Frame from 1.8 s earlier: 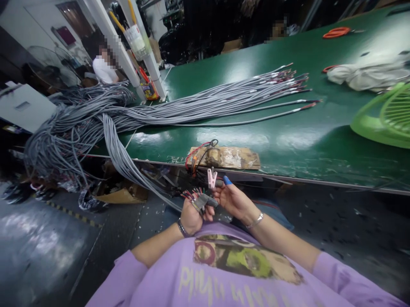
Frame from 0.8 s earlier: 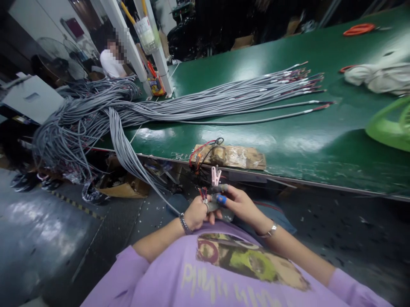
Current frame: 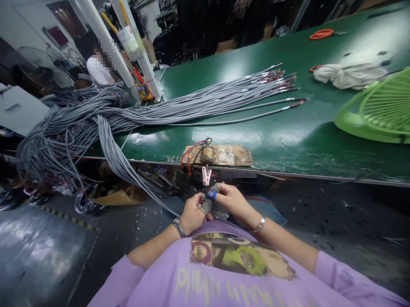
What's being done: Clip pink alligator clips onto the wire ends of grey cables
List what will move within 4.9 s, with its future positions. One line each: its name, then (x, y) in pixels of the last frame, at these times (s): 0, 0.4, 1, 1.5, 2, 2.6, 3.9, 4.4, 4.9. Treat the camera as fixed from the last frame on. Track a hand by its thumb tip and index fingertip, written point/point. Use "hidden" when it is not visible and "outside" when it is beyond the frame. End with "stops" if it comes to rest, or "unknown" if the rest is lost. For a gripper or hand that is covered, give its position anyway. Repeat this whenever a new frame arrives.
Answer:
bunch of grey cables with coloured wire ends: (206, 205) (203, 201) (198, 202) (202, 205) (199, 202) (201, 206) (198, 203) stops
left hand: (217, 200)/(208, 205) (210, 193)/(207, 208) (205, 193)/(204, 205) (209, 197)/(207, 215) (204, 193)/(205, 210) (210, 199)/(205, 215) (203, 194)/(202, 210) (204, 195)/(203, 212) (201, 193)/(201, 208)
right hand: (207, 194)/(212, 196) (207, 193)/(210, 195) (214, 185)/(216, 195) (203, 196)/(209, 198) (205, 194)/(210, 196) (203, 198)/(207, 196) (204, 194)/(206, 196) stops

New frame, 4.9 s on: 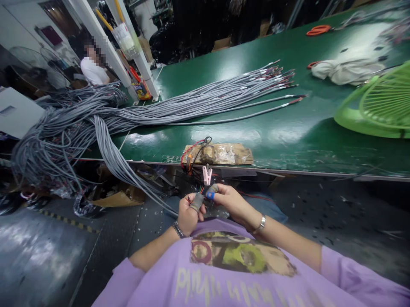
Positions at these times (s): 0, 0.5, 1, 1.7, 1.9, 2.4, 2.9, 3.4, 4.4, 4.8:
left hand: (202, 193)/(202, 208) (203, 194)/(205, 205) (209, 192)/(210, 202) (209, 193)/(213, 205) (210, 194)/(213, 206) (209, 190)/(214, 202) (210, 190)/(213, 201) (210, 193)/(213, 205) (210, 190)/(213, 200) (206, 192)/(213, 204)
right hand: (203, 193)/(210, 197) (211, 173)/(208, 185) (205, 167)/(203, 178) (211, 164)/(202, 175) (206, 169)/(203, 175) (212, 167)/(208, 178) (205, 166)/(201, 172) (209, 166)/(202, 174) (206, 167)/(202, 173) (206, 170)/(201, 174)

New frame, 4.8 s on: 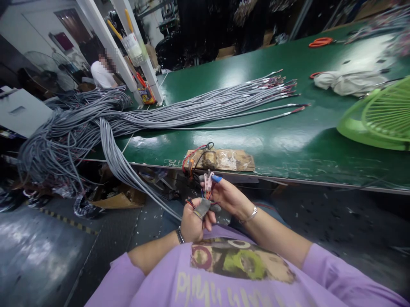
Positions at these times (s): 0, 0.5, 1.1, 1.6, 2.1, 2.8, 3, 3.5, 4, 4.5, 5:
bunch of grey cables with coloured wire ends: (202, 208) (203, 204) (201, 210) (209, 215) (207, 211) (202, 209) (201, 209) (202, 203) stops
left hand: (207, 197)/(214, 209) (209, 193)/(214, 205) (208, 199)/(213, 208) (222, 209)/(214, 225) (216, 203)/(212, 218) (209, 199)/(212, 213) (208, 200)/(211, 213) (209, 194)/(216, 207) stops
right hand: (207, 174)/(203, 179) (207, 172)/(203, 178) (212, 181)/(205, 194) (202, 206)/(207, 208) (211, 199)/(214, 201) (205, 195)/(210, 198) (206, 194)/(211, 198) (207, 171)/(203, 182) (209, 168)/(202, 177) (208, 172)/(201, 178) (206, 170)/(203, 177)

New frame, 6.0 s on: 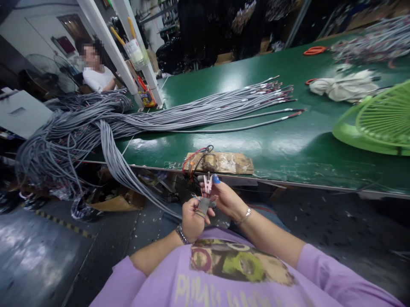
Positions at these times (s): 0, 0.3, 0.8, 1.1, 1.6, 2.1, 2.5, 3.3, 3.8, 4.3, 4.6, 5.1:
bunch of grey cables with coloured wire ends: (202, 206) (203, 207) (203, 209) (203, 213) (210, 217) (205, 209) (207, 213) (199, 210) stops
left hand: (210, 198)/(210, 211) (209, 198)/(210, 210) (209, 200)/(210, 212) (209, 204)/(209, 217) (224, 212)/(218, 225) (212, 200)/(215, 215) (216, 206)/(217, 222) (204, 201)/(211, 213) (203, 199)/(209, 215) stops
right hand: (209, 174)/(202, 182) (206, 174)/(204, 180) (211, 173)/(203, 182) (211, 190)/(206, 195) (204, 204)/(209, 207) (210, 202)/(215, 205) (208, 200)/(212, 206) (208, 197)/(209, 198) (204, 200)/(208, 203) (206, 197)/(207, 203) (208, 193)/(213, 201) (205, 202)/(208, 203)

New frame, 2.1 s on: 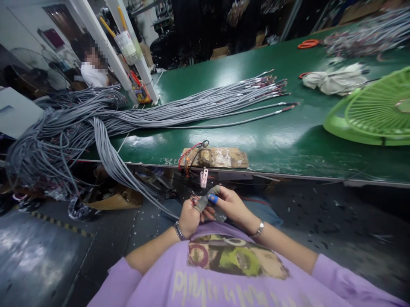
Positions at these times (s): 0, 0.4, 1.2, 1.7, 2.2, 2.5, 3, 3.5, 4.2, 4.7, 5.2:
bunch of grey cables with coloured wire ends: (202, 204) (204, 208) (196, 204) (195, 205) (195, 205) (195, 205) (195, 204) (194, 203) (198, 207) (197, 206) (194, 203)
left hand: (208, 195)/(211, 209) (212, 201)/(213, 216) (201, 195)/(207, 207) (200, 194)/(206, 209) (201, 196)/(206, 208) (200, 196)/(205, 209) (199, 195)/(203, 209) (198, 194)/(202, 206) (205, 198)/(208, 214) (202, 197)/(206, 211) (199, 193)/(201, 208)
right hand: (206, 196)/(211, 199) (204, 195)/(208, 201) (204, 192)/(205, 193) (201, 194)/(205, 197) (202, 192)/(204, 198) (204, 188)/(210, 195) (201, 197)/(204, 198) (204, 195)/(209, 200) (199, 193)/(202, 196) (202, 196)/(208, 198) (205, 197)/(210, 200)

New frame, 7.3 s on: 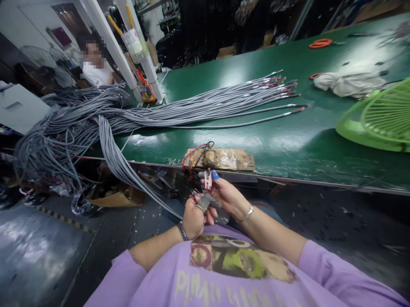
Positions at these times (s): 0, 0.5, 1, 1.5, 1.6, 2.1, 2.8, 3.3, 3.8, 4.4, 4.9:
bunch of grey cables with coloured wire ends: (204, 203) (201, 206) (203, 203) (201, 206) (201, 208) (209, 212) (203, 208) stops
left hand: (212, 192)/(216, 205) (206, 196)/(214, 207) (210, 192)/(215, 205) (207, 196)/(214, 209) (208, 198)/(212, 210) (219, 206)/(215, 222) (210, 198)/(211, 212) (207, 200)/(211, 215) (211, 194)/(219, 207) (212, 194)/(217, 206) (207, 195)/(215, 206)
right hand: (210, 169)/(200, 179) (207, 172)/(203, 179) (210, 172)/(204, 176) (214, 171)/(204, 180) (212, 177)/(204, 189) (203, 200)/(206, 202) (214, 194)/(212, 196) (206, 195)/(212, 200) (210, 175)/(209, 186) (211, 169)/(202, 178) (210, 174)/(207, 181)

